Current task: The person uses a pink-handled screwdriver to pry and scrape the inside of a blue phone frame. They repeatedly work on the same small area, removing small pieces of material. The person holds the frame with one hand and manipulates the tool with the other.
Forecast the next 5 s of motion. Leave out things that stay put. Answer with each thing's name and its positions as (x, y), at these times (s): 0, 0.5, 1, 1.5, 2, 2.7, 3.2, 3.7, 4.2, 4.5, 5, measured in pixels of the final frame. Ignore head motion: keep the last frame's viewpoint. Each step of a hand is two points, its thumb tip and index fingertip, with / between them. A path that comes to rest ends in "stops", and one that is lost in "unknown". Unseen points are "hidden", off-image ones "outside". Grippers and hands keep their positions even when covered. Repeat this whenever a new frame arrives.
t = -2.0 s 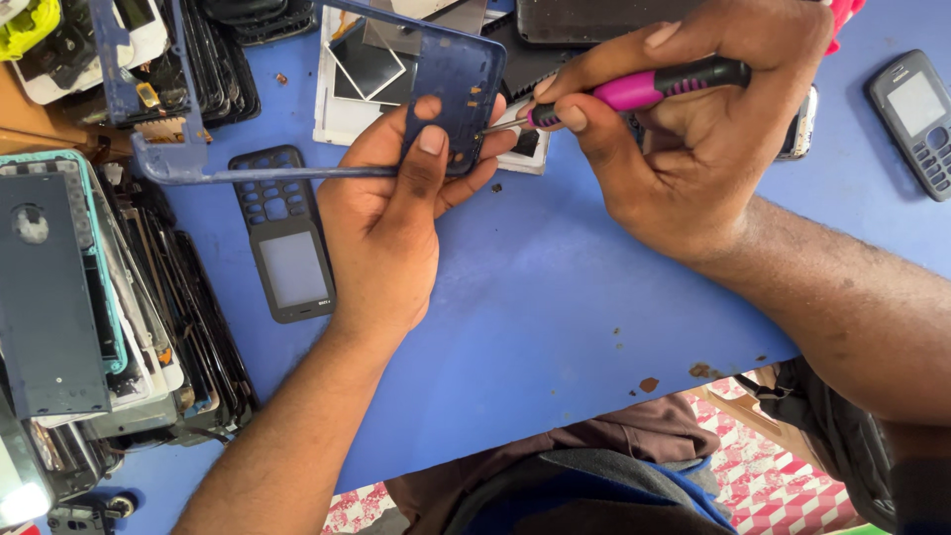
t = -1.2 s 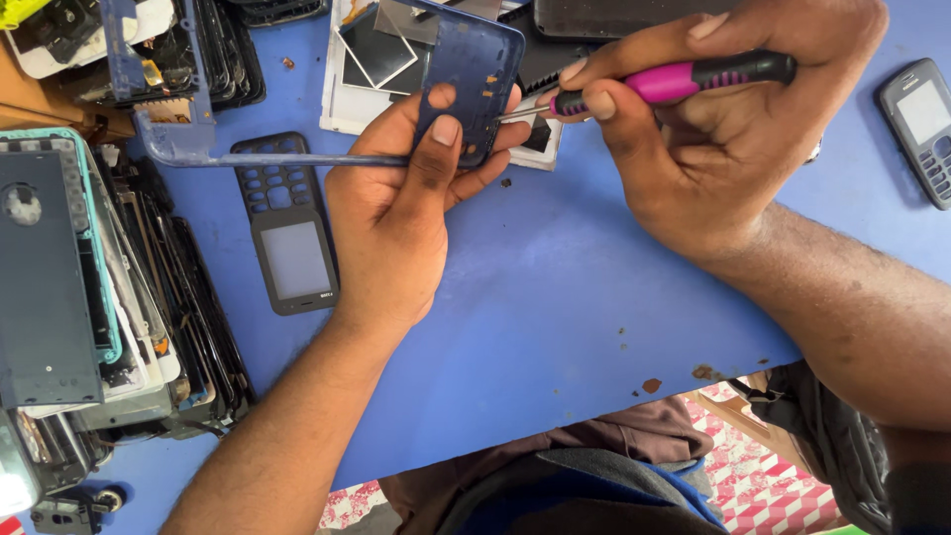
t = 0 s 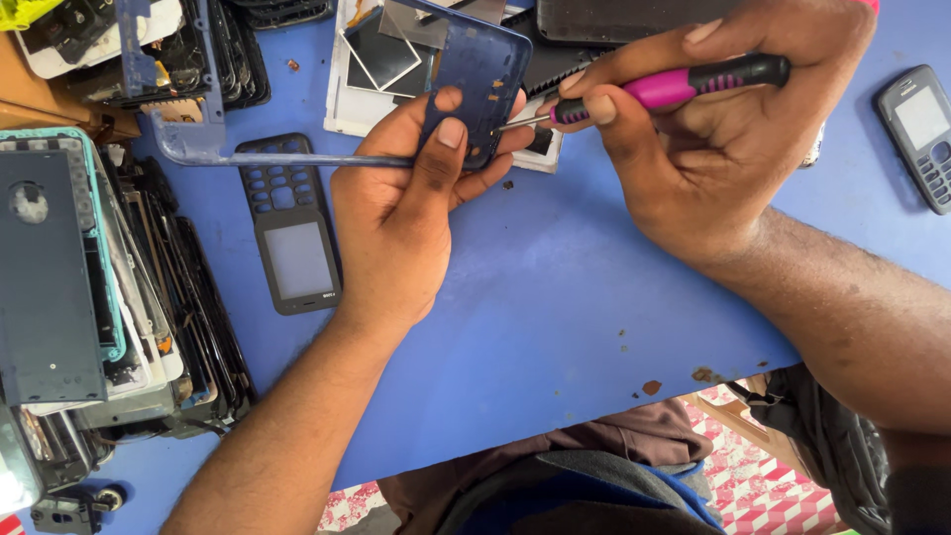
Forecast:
blue phone frame: (473, 77) (473, 77) (504, 94) (490, 88) (485, 88) (486, 90) (492, 91) (516, 100) (503, 94) (504, 95) (511, 99)
pink-handled screwdriver: (657, 91) (651, 90) (630, 77) (642, 91) (602, 140) (618, 126) (605, 142) (625, 88) (620, 108) (617, 105) (599, 112)
left hand: (448, 126)/(482, 95) (449, 124)/(483, 93) (475, 135)/(495, 101) (463, 132)/(486, 101) (463, 133)/(482, 97) (463, 136)/(486, 101) (467, 137)/(490, 98) (487, 137)/(501, 101) stops
right hand: (606, 97)/(707, 17) (605, 87)/(726, 22) (595, 82)/outside (598, 78)/(704, 25) (549, 123)/(609, 113) (567, 109)/(657, 88) (545, 123)/(608, 103) (576, 92)/(668, 36) (561, 105)/(660, 43) (566, 99)/(660, 55) (556, 98)/(665, 26)

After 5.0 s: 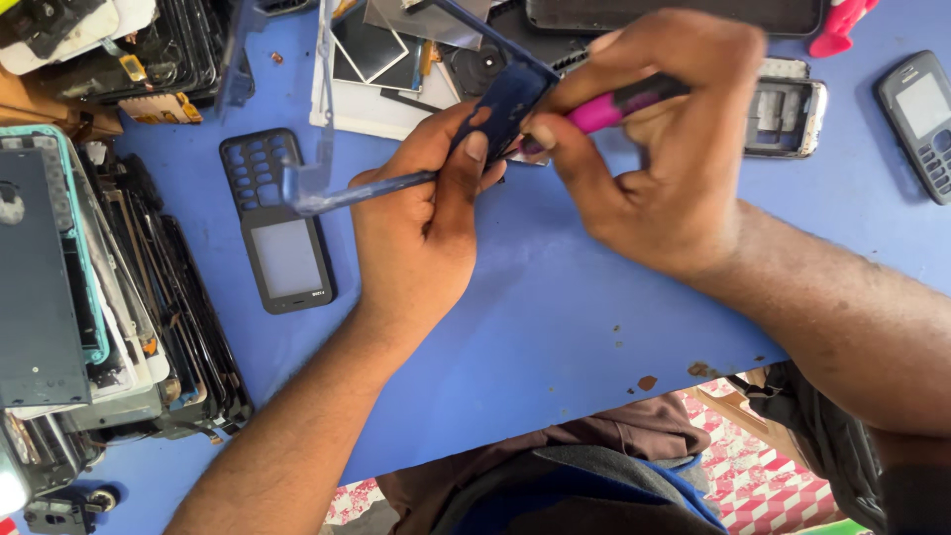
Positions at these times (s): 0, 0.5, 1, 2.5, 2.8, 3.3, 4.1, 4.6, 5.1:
blue phone frame: (505, 100) (478, 86) (460, 77) (465, 77) (467, 75) (469, 75) (487, 85) (525, 110) (491, 87)
pink-handled screwdriver: (594, 113) (619, 128) (634, 125) (650, 124) (647, 123) (642, 129) (620, 117) (633, 66) (648, 113)
left hand: (479, 137)/(492, 101) (452, 129)/(473, 97) (441, 124)/(467, 94) (442, 126)/(477, 96) (442, 125)/(471, 91) (444, 122)/(470, 87) (458, 129)/(482, 99) (498, 146)/(513, 114) (463, 128)/(495, 105)
right hand: (551, 99)/(660, 27) (562, 111)/(668, 83) (554, 124)/(629, 119) (575, 115)/(676, 93) (579, 96)/(704, 76) (576, 104)/(696, 99) (557, 95)/(660, 70) (588, 62)/outside (588, 91)/(708, 51)

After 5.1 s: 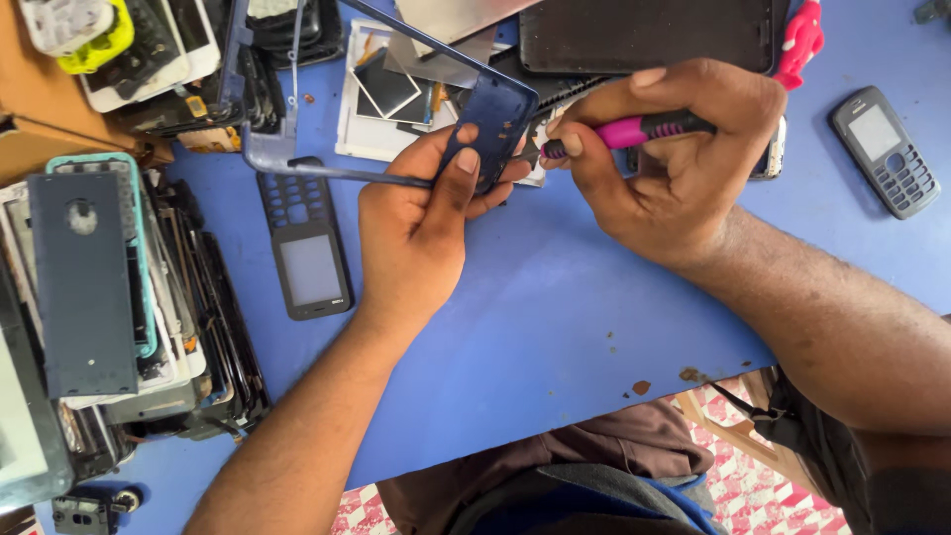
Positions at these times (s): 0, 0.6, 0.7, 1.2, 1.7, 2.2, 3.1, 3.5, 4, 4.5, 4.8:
blue phone frame: (490, 116) (484, 116) (488, 118) (498, 120) (498, 118) (506, 118) (529, 79) (489, 53) (431, 116) (462, 182) (450, 168)
pink-handled screwdriver: (621, 134) (640, 132) (632, 141) (626, 135) (642, 120) (638, 108) outside outside outside outside outside
left hand: (467, 151)/(494, 131) (458, 151)/(492, 130) (462, 152)/(493, 131) (474, 158)/(497, 135) (470, 154)/(495, 135) (478, 157)/(493, 141) (518, 122)/(531, 90) (492, 95)/(495, 69) (461, 116)/(457, 115) (489, 176)/(487, 175) (484, 177)/(481, 172)
right hand: (571, 117)/(663, 83) (592, 128)/(683, 84) (585, 125)/(678, 85) (577, 122)/(665, 78) (581, 119)/(672, 72) (583, 112)/(665, 56) outside outside outside outside outside

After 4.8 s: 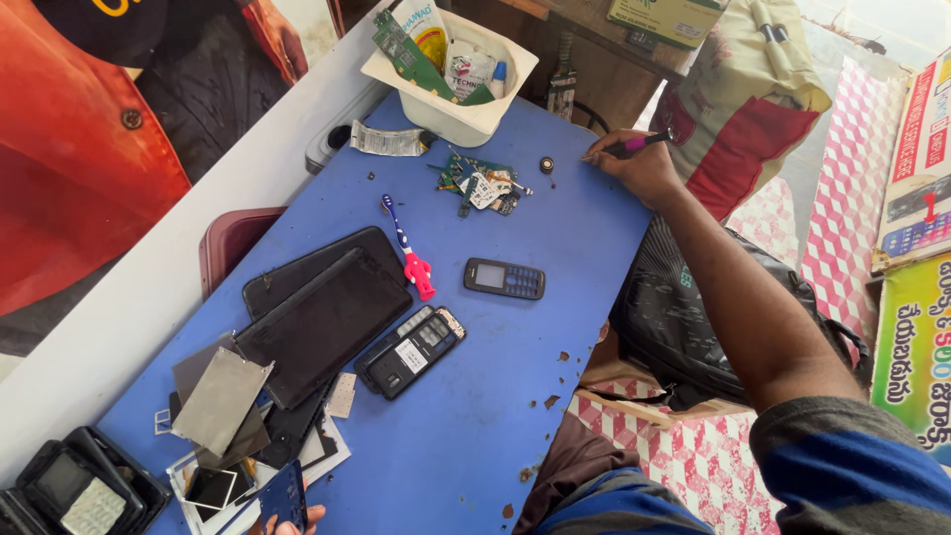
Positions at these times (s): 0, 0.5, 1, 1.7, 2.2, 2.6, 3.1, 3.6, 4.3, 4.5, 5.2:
blue phone frame: (282, 495) (280, 497) (271, 489) (189, 534) outside outside outside outside outside outside outside
pink-handled screwdriver: (633, 144) (628, 151) (648, 140) (420, 398) outside outside outside outside outside outside outside
left hand: (311, 481)/(315, 468) (297, 491)/(301, 467) (273, 516)/(277, 491) outside/(181, 531) outside outside outside outside outside outside outside
right hand: (593, 158)/(592, 153) (589, 163)/(587, 159) (605, 138)/(602, 136) (393, 385)/(378, 381) outside outside outside outside outside outside outside

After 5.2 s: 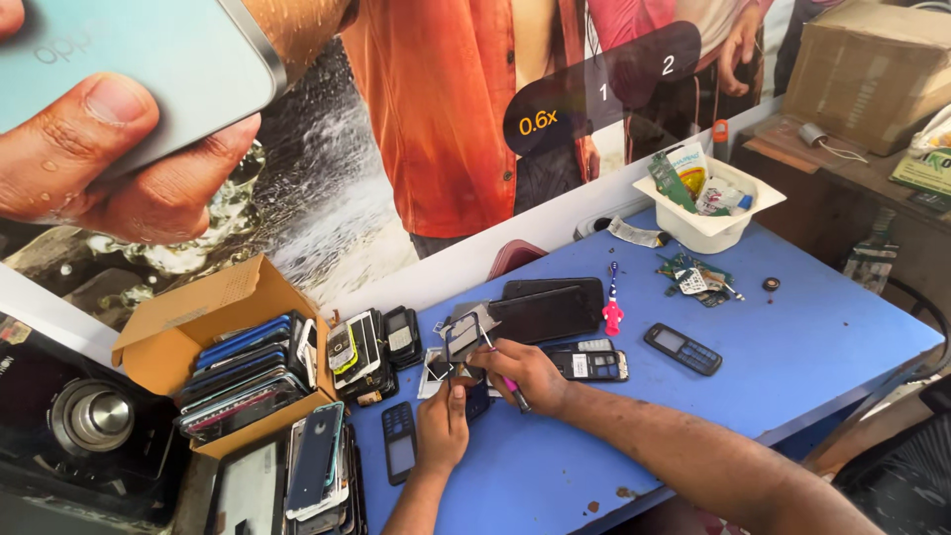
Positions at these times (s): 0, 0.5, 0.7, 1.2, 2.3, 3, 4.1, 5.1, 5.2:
blue phone frame: (471, 389) (461, 395) (458, 400) (442, 396) (453, 370) (446, 372) (448, 354) (437, 352) (440, 349)
pink-handled screwdriver: (510, 383) (505, 378) (508, 373) (508, 376) (507, 381) (489, 351) (488, 365) (486, 369) (485, 379)
left hand: (459, 384)/(472, 382) (426, 375)/(462, 369) (423, 373)/(461, 364) (408, 371)/(441, 357) (463, 371)/(459, 350) (437, 356)/(448, 346) (438, 353)/(447, 346) (429, 350)/(439, 341) (431, 348)/(442, 339)
right hand: (490, 384)/(472, 363) (493, 385)/(472, 356) (493, 381)/(475, 349) (489, 368)/(470, 349) (492, 375)/(467, 360) (472, 344)/(452, 355) (461, 367)/(456, 353) (463, 374)/(457, 360) (461, 376)/(456, 363)

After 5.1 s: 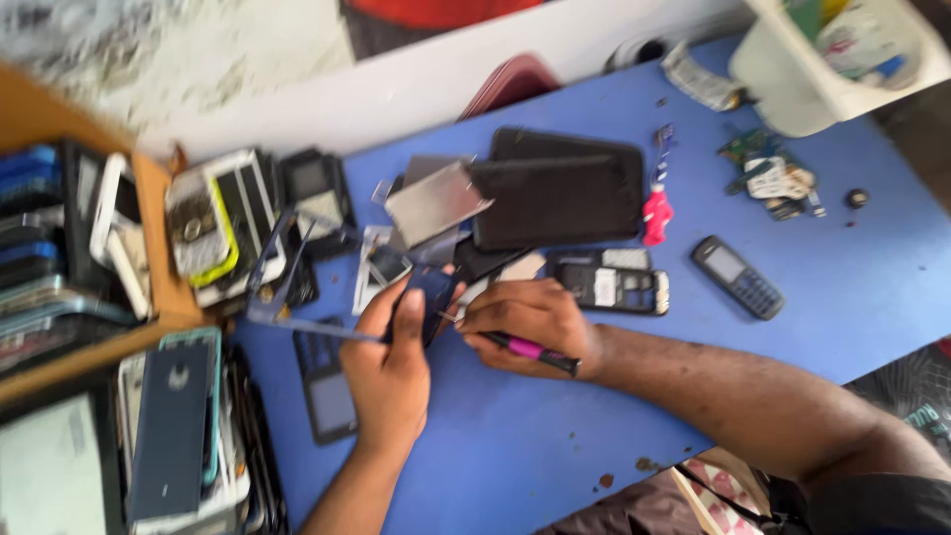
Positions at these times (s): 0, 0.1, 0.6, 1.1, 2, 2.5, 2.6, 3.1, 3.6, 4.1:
blue phone frame: (428, 294) (432, 291) (432, 281) (444, 272) (432, 279) (435, 265) (436, 265) (441, 270) (441, 298) (426, 300)
pink-handled screwdriver: (522, 346) (519, 364) (527, 343) (519, 342) (539, 326) (525, 327) (533, 320) (536, 313) (508, 347) (481, 344)
left hand: (415, 292)/(429, 272) (418, 290)/(435, 270) (418, 283)/(435, 261) (435, 280)/(442, 264) (438, 279)/(429, 276) (425, 282)/(423, 274) (425, 285)/(428, 266) (434, 284)/(445, 272) (451, 307)/(448, 296) (422, 298)/(429, 293)
right hand: (474, 343)/(472, 328) (469, 345)/(469, 330) (469, 333)/(470, 322) (458, 332)/(462, 317) (482, 303)/(489, 293) (469, 317)/(469, 305) (472, 310)/(473, 297) (476, 312)/(478, 300) (472, 353)/(470, 342) (452, 360)/(460, 350)

